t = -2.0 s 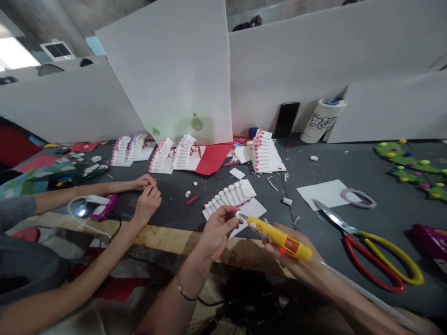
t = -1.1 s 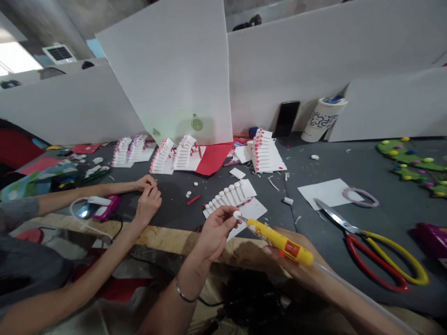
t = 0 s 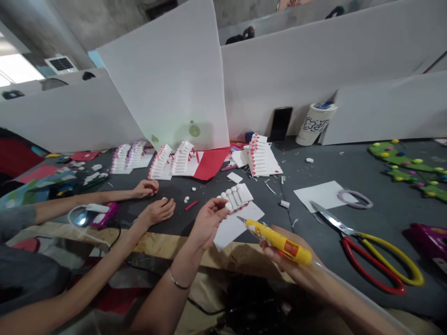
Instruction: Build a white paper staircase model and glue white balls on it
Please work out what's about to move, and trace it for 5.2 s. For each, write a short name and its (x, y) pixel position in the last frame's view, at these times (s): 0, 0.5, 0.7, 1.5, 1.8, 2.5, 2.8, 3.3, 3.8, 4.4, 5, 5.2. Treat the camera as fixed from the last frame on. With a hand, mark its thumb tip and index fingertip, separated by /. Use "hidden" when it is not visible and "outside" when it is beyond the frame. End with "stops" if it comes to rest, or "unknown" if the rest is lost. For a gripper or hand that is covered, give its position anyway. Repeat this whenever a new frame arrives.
yellow hot glue gun: (281, 243) (302, 223) (301, 221) (303, 222) (303, 222) (320, 229) (352, 221) (333, 214) (327, 209) (328, 210) (310, 220) (314, 223)
small white ball: (228, 206) (237, 191) (239, 188) (240, 188) (241, 188) hidden hidden hidden hidden hidden hidden hidden
small white paper scrap: (284, 204) (284, 204) (284, 204) (284, 204) (284, 204) (284, 204) (284, 204) (284, 204) (284, 204) (270, 199) (273, 199) (266, 196)
left hand: (231, 210)/(226, 204) (239, 196)/(243, 193) (239, 194)/(245, 192) (239, 193)/(244, 192) (240, 193)/(243, 194) (230, 253)/(228, 260) (246, 271)/(247, 275) (271, 257)/(262, 237) (267, 213)/(273, 210) (269, 201)/(271, 202) (275, 200)/(275, 201) (271, 197)/(270, 200)
right hand: (262, 247)/(266, 254) (282, 222)/(276, 233) (283, 220)/(276, 231) (283, 222)/(276, 232) (284, 219)/(277, 230) (299, 224)/(297, 230) (332, 214)/(327, 219) (306, 204)/(308, 205) (312, 205)/(310, 207) (311, 207)/(308, 214) (294, 218)/(292, 220) (298, 219)/(297, 226)

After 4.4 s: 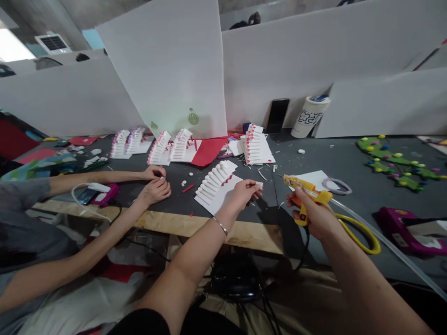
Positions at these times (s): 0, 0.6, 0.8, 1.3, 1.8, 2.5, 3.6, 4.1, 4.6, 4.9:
yellow hot glue gun: (306, 191) (290, 199) (293, 201) (302, 194) (289, 192) (288, 192) (261, 220) (260, 221) stops
small white ball: (184, 182) (184, 182) (184, 182) (184, 182) hidden hidden (226, 194) stops
small white paper scrap: (259, 185) (260, 184) (254, 181) (249, 200) (238, 176) stops
left hand: (259, 186)/(260, 187) (263, 184)/(263, 185) (260, 182)/(259, 185) (253, 194)/(246, 200) (183, 186)/(188, 183) (209, 208)/(213, 205) (226, 196)/(226, 194) stops
right hand: (292, 187)/(290, 195) (276, 197)/(276, 201) (280, 198)/(279, 205) (285, 189)/(288, 195) (274, 188)/(278, 192) (274, 187)/(275, 194) (244, 220)/(248, 228) (244, 222)/(251, 231) (244, 221)/(253, 232) (242, 223)/(255, 235)

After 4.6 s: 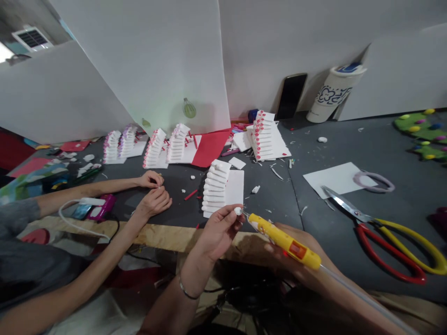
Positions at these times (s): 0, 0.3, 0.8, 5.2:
left hand: (240, 213)/(240, 208) (240, 213)/(240, 208) (240, 215)/(240, 209) (184, 190)/(190, 185)

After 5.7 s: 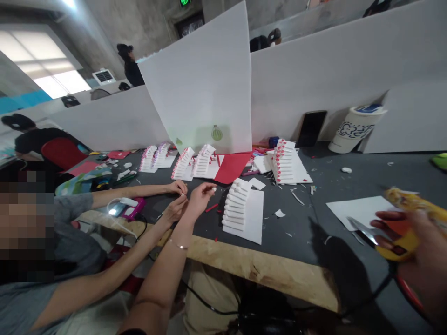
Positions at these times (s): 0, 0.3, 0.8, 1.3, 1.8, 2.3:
yellow hot glue gun: (416, 216) outside (396, 238) (369, 255) (342, 273) (340, 272)
small white ball: (214, 190) (240, 215) (272, 226) (273, 219) (282, 227) (281, 228)
left hand: (216, 191)/(217, 189) (242, 218)/(240, 215) (276, 227)/(273, 223) (276, 221)/(273, 216) (290, 233)/(281, 223) (289, 232)/(279, 227)
right hand: (388, 204)/(381, 212) outside/(443, 225) (366, 233)/(352, 238) unknown

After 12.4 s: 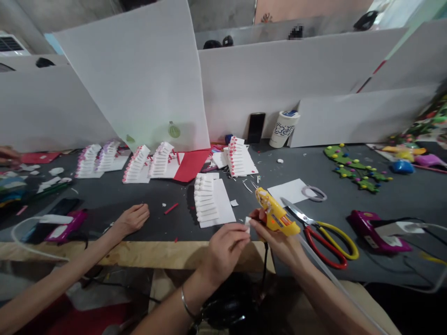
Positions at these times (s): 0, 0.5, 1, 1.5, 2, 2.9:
left hand: (246, 241)/(250, 239) (247, 222)/(251, 219) (245, 220)/(249, 218) (252, 222)/(251, 222) (250, 221)/(253, 217) (247, 220)/(250, 217)

